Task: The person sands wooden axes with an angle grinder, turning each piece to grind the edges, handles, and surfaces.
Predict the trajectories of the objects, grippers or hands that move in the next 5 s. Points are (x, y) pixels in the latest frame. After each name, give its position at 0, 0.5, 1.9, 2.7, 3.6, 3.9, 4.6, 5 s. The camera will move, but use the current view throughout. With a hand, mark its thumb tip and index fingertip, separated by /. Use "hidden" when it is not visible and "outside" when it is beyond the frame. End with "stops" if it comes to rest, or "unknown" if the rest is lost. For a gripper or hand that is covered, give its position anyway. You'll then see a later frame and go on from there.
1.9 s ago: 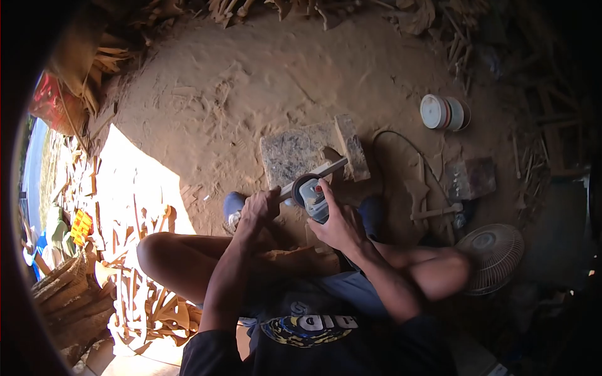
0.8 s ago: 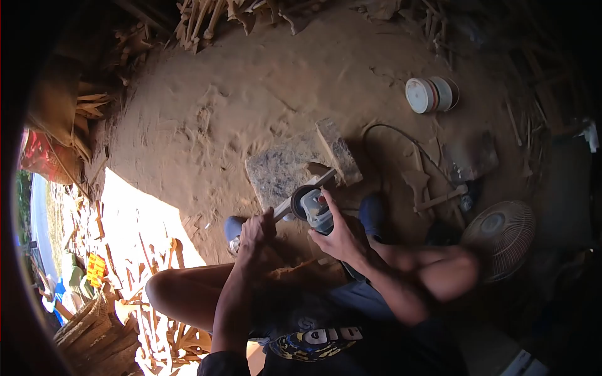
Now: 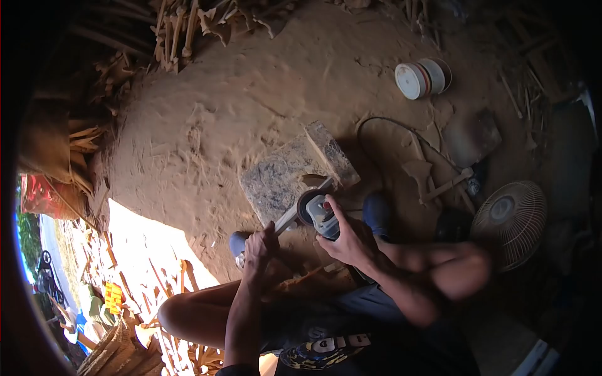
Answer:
angle grinder: (331, 228) (341, 226) (367, 198) (381, 210) (368, 225) (336, 235) (348, 224) (380, 214)
wooden axe with pointed blade: (290, 216) (291, 214) (298, 210) (290, 205) (254, 212) (260, 225) (253, 216) (217, 201)
left hand: (272, 232)/(272, 231) (273, 233)/(273, 227) (273, 231)/(273, 228) (270, 232)/(267, 223) (262, 210)/(260, 208) (268, 224)/(274, 212) (260, 218)/(260, 210) (246, 226)/(237, 198)
right hand: (322, 239)/(332, 196) (330, 235)/(340, 194) (354, 203)/(371, 165) (366, 194)/(389, 165) (347, 230)/(372, 169) (314, 244)/(323, 187) (329, 229)/(347, 171) (361, 207)/(399, 151)

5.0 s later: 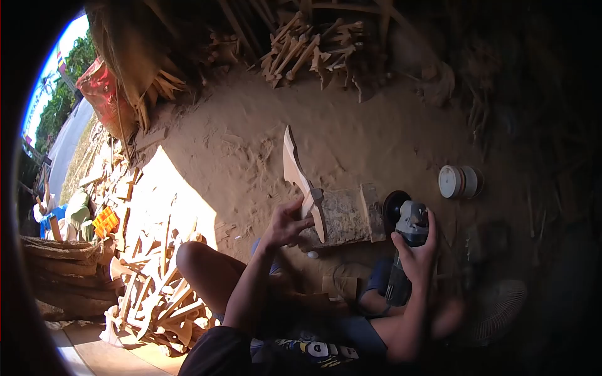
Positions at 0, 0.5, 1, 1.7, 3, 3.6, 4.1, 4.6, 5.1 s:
angle grinder: (406, 244) (394, 251) (382, 257) (471, 279) (455, 284) (458, 276) (461, 269) (472, 268) (472, 269)
wooden axe with pointed blade: (303, 193) (275, 193) (278, 199) (345, 196) (158, 309) (153, 314) hidden hidden hidden
left hand: (313, 220)/(317, 199) (299, 200)/(302, 197) (304, 206)/(308, 200) (338, 219)/(345, 216) (177, 304)/(174, 306) (154, 311)/(164, 315) (162, 256)/(145, 253) (372, 193)/(384, 177) (359, 206)/(375, 198)
right hand: (397, 235)/(429, 210) (381, 245)/(402, 212) (369, 252)/(390, 212) (497, 263)/(484, 255) (487, 253)/(470, 250) (454, 232)/(436, 232) (496, 253)/(480, 247) (494, 251)/(487, 244) (497, 253)/(488, 250)

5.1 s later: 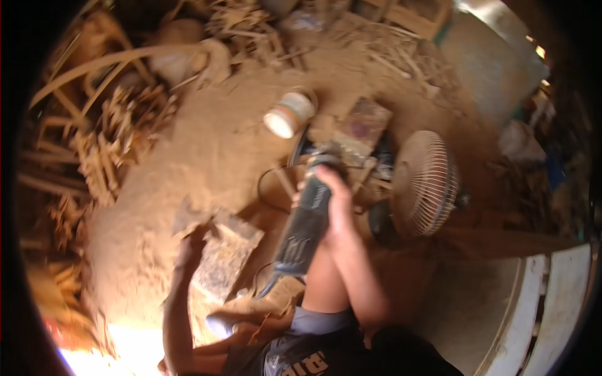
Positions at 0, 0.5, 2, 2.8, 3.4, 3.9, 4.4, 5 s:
angle grinder: (309, 211) (294, 217) (232, 278) (234, 258) (235, 248) (239, 243) (238, 246) (229, 285)
wooden axe with broad curved blade: (191, 235) (223, 259) (218, 279) (219, 273) (221, 270) (222, 267) (220, 273) (216, 279)
left hand: (204, 243)/(207, 226) (220, 290)/(214, 280) (214, 305)/(213, 302) (213, 306)/(214, 301) (215, 305)/(213, 299) (215, 303)/(210, 298) (222, 308)/(223, 305) (208, 304)/(211, 301)
right hand: (321, 168)/(311, 174) (287, 181)/(288, 182) (232, 285)/(221, 256) (229, 263)/(220, 234) (228, 251)/(218, 222) (233, 244)/(228, 216) (228, 250)/(224, 216) (230, 292)/(214, 262)

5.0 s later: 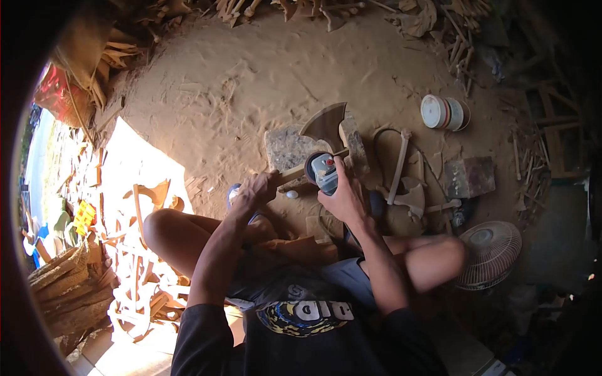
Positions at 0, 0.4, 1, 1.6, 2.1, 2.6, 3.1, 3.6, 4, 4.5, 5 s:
angle grinder: (331, 188) (327, 187) (336, 197) (335, 191) (343, 190) (353, 192) (359, 185) (373, 183) (372, 196) (403, 185) (389, 186)
wooden axe with broad curved blade: (303, 167) (299, 170) (303, 168) (301, 169) (300, 169) (302, 169) (304, 168) (306, 168) (302, 168) (302, 141) (306, 172)
left hand: (271, 181)/(274, 180) (272, 182)/(274, 182) (273, 182)/(272, 181) (272, 187)/(269, 184) (271, 187)/(268, 185) (271, 188)/(268, 185) (272, 187)/(269, 183) (272, 187)/(269, 183) (272, 188)/(269, 182) (266, 156)/(260, 153) (274, 183)/(269, 182)
right hand: (326, 193)/(338, 157) (320, 193)/(335, 157) (321, 197)/(344, 166) (325, 196)/(347, 168) (334, 196)/(355, 169) (346, 199)/(367, 173) (350, 190)/(374, 163) (361, 179)/(389, 161) (364, 177)/(387, 165) (400, 166)/(424, 159) (377, 182)/(406, 161)

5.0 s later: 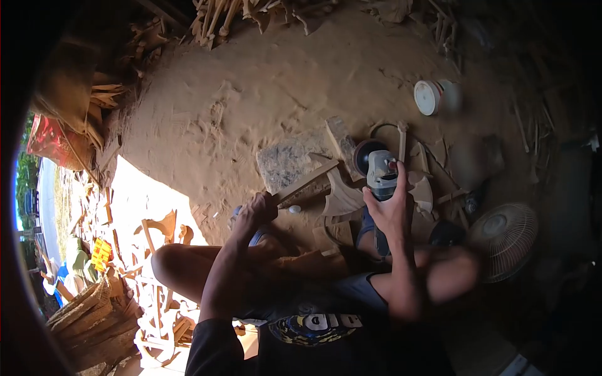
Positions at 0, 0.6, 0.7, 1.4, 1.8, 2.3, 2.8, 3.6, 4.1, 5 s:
angle grinder: (384, 193) (325, 197) (325, 197) (333, 189) (337, 184) (349, 178) (361, 174) (354, 182) (350, 179) (330, 200)
left hand: (272, 201)/(268, 201) (274, 202)/(270, 203) (273, 203)/(270, 203) (274, 202)/(270, 204) (273, 199)/(269, 203) (274, 201)/(269, 202) (273, 202)/(267, 204) (272, 212)/(274, 216) (273, 211)/(273, 219) (270, 200)/(270, 204)
right hand: (370, 190)/(398, 163) (317, 203)/(329, 167) (317, 202)/(329, 165) (324, 195)/(337, 160) (331, 187)/(343, 153) (340, 179)/(357, 150) (352, 173)/(372, 144) (342, 181)/(362, 151) (338, 180)/(357, 150) (325, 211)/(335, 169)

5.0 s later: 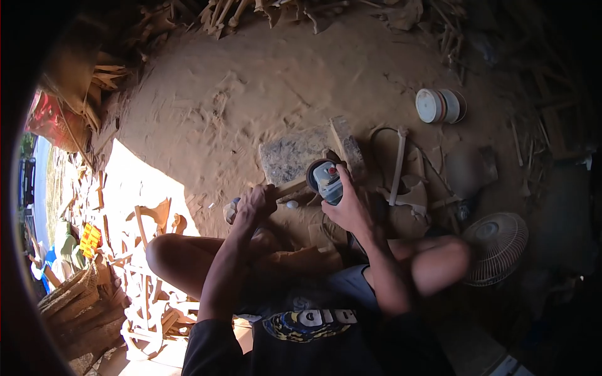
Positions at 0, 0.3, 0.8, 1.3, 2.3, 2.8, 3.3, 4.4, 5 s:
angle grinder: (335, 196) (325, 202) (332, 202) (327, 210) (336, 210) (338, 209) (352, 209) (371, 203) (376, 207)
right hand: (330, 207)/(341, 167) (319, 209)/(329, 171) (325, 208)/(338, 171) (317, 216)/(337, 181) (328, 215)/(349, 186) (330, 215)/(351, 187) (342, 211)/(365, 186) (360, 197)/(384, 179) (367, 197)/(392, 178)

